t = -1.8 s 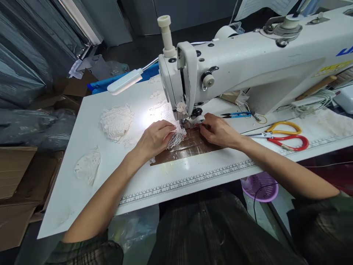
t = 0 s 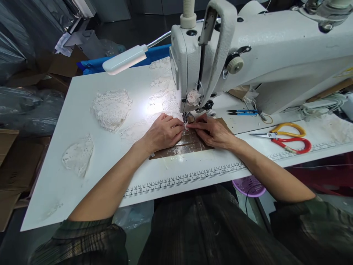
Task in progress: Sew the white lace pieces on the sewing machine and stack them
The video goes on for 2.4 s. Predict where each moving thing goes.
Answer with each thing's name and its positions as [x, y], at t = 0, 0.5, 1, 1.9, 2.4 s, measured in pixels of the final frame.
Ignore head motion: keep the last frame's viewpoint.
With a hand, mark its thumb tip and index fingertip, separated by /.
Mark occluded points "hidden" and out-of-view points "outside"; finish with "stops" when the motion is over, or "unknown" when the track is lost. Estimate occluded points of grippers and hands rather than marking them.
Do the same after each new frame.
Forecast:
white lace piece: [184, 130] [183, 129] [182, 125] [172, 107] [170, 106]
left hand: [183, 131]/[184, 132] [182, 132]/[185, 132] [182, 130]/[183, 126] [178, 122]/[181, 120] [162, 108]/[169, 108]
right hand: [197, 131]/[186, 129] [193, 134]/[184, 131] [192, 131]/[184, 128] [216, 128]/[209, 124] [218, 130]/[212, 124]

